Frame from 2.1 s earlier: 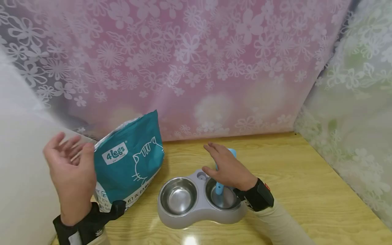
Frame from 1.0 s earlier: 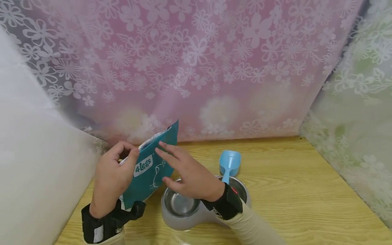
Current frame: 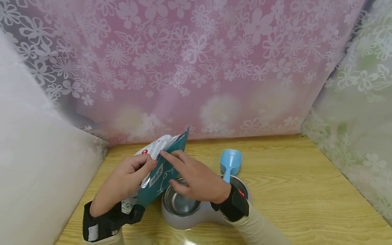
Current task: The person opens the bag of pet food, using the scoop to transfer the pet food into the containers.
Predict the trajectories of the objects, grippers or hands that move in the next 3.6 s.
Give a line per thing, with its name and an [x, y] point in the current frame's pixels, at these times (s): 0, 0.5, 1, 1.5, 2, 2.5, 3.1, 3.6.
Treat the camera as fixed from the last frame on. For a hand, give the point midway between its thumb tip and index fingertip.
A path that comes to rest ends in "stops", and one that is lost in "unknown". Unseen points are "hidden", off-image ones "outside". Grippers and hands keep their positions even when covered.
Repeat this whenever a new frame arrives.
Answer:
left hand: [152, 168] [153, 167] [155, 167] [155, 166] [156, 165] [160, 162] [158, 163] [156, 162]
right hand: [168, 168] [168, 169] [167, 169] [168, 170] [168, 170] [168, 169] [169, 168] [175, 163]

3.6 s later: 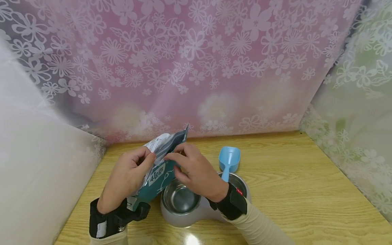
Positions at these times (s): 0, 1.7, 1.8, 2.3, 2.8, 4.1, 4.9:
left hand: [154, 161] [123, 146] [123, 146] [143, 140] [151, 144] [136, 140] [141, 139]

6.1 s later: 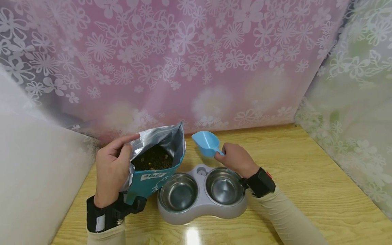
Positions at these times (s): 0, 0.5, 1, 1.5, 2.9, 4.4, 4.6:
light blue plastic scoop: [210, 146] [214, 119] [208, 106] [194, 142] [178, 159] [169, 153] [169, 155]
left hand: [134, 139] [132, 139] [129, 148] [133, 143] [141, 141] [148, 140] [148, 140]
right hand: [224, 157] [225, 138] [234, 128] [235, 134] [199, 156] [177, 150] [176, 151]

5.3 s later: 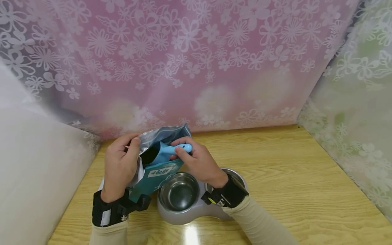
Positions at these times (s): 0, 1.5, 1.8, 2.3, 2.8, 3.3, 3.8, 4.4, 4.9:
light blue plastic scoop: [165, 152] [183, 139] [185, 138] [187, 138] [192, 138] [205, 144] [218, 154] [209, 162] [203, 165]
left hand: [144, 136] [136, 134] stops
right hand: [178, 147] [216, 127] [219, 125] [224, 126] [231, 122] [240, 119] [239, 120] [225, 127] [214, 133]

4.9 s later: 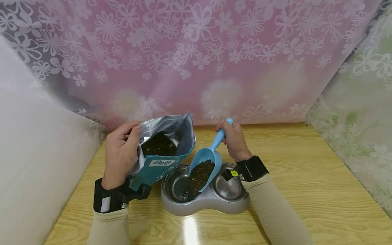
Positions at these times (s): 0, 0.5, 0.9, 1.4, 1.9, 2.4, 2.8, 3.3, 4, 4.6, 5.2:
light blue plastic scoop: [209, 160] [206, 160] [206, 160] [206, 160] [206, 160] [206, 160] [205, 160] [205, 161] [210, 160] [207, 130] [188, 135]
right hand: [221, 128] [220, 128] [219, 129] [219, 129] [219, 128] [218, 130] [217, 130] [214, 132] [224, 129] [247, 111] [218, 121]

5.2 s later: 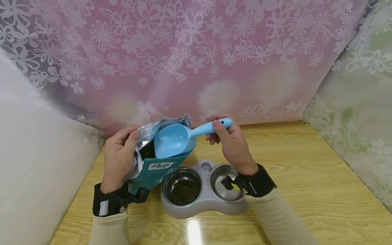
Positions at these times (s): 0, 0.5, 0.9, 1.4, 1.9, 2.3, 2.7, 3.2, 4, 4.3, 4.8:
light blue plastic scoop: [183, 137] [176, 144] [172, 146] [173, 149] [174, 150] [174, 151] [174, 151] [173, 151] [173, 151] [172, 151] [174, 146]
left hand: [141, 130] [141, 129] [143, 130] [146, 131] [148, 131] [150, 132] [150, 132] [151, 132] [152, 132] [151, 133] [148, 132]
right hand: [213, 122] [189, 141] [181, 155] [180, 155] [182, 155] [184, 151] [185, 150] [184, 150] [185, 149] [186, 147] [194, 138]

